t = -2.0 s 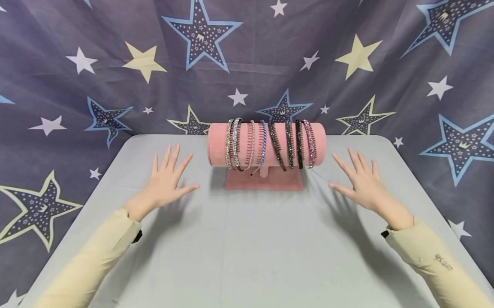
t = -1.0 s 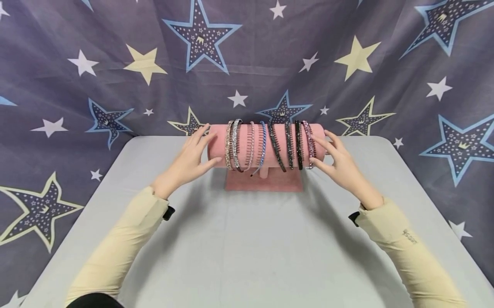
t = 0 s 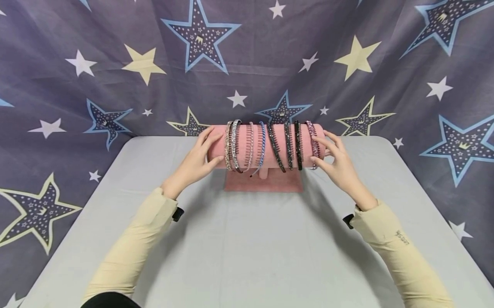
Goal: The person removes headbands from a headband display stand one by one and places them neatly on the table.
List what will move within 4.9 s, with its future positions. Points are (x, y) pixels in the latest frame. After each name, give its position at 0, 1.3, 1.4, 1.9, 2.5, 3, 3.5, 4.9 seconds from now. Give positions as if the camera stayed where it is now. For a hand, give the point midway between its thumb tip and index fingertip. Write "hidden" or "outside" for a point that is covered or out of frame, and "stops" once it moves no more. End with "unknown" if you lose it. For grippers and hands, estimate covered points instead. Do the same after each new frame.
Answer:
purple rhinestone headband: (315, 145) (338, 140) (341, 140) (352, 140) (343, 144) (338, 153) (334, 158) (335, 165)
right hand: (307, 148) (332, 140) (335, 139) (349, 142) (350, 153) (347, 161) (343, 163) (343, 162)

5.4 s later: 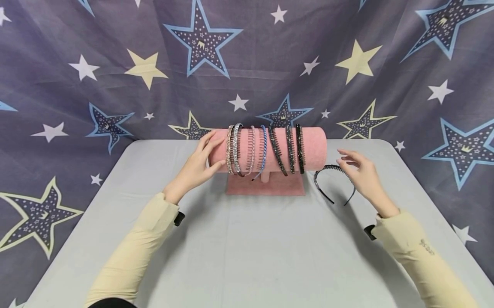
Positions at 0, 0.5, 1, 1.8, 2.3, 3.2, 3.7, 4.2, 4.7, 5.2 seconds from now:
black beaded headband: (299, 149) (299, 149) (299, 149) (302, 148) (307, 148) (319, 147) (323, 146) (328, 146) (335, 145) (347, 144)
right hand: (333, 155) (310, 158) (296, 161) (294, 159) (300, 158) (312, 156) (315, 156) (321, 155) (327, 152) (339, 149)

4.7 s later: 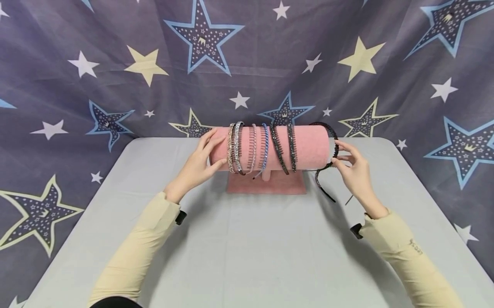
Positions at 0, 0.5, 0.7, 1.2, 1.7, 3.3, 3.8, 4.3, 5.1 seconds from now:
black beaded headband: (337, 144) (349, 143) (355, 143) (364, 141) (364, 145) hidden hidden (383, 171) (383, 171)
right hand: (330, 150) (342, 148) (348, 148) (362, 151) (373, 157) unknown

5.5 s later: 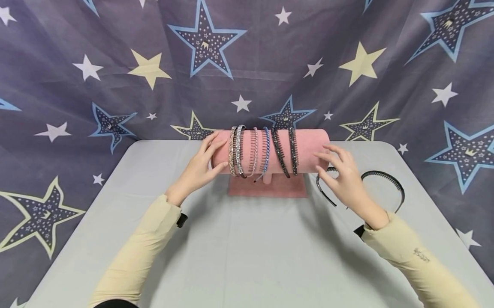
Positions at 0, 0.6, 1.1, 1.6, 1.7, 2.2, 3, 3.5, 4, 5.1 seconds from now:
dark rhinestone headband: (293, 151) (293, 151) (294, 149) (296, 149) (297, 149) (310, 146) (320, 146) (327, 145) (331, 145) (358, 145)
right hand: (311, 161) (288, 161) (283, 159) (288, 158) (289, 157) (301, 156) (313, 157) (319, 157) (322, 157) (352, 154)

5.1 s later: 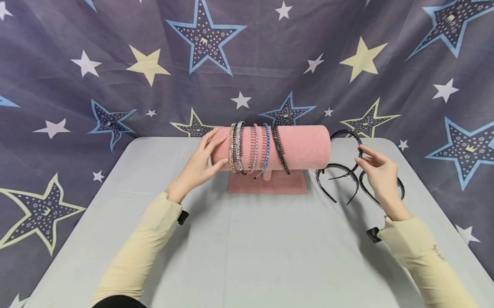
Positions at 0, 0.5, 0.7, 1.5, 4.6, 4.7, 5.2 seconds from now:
dark rhinestone headband: (358, 142) (363, 146) (366, 150) (381, 170) (395, 209) stops
right hand: (352, 151) (366, 159) (373, 163) (393, 181) (396, 210) (394, 205) (366, 191)

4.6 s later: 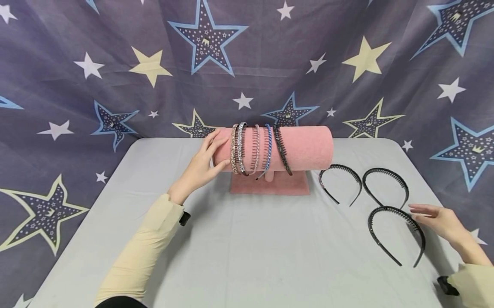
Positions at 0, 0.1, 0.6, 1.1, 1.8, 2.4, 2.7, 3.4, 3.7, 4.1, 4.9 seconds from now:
dark gray sparkly headband: (282, 149) (282, 149) (282, 149) (282, 149) (282, 149) (282, 149) (281, 148) (280, 144) (283, 144) (293, 144) (313, 144)
right hand: (400, 211) (398, 207) (369, 192) (338, 185) (294, 175) (278, 161) (275, 157) (273, 151) (275, 151) (285, 150) (305, 150)

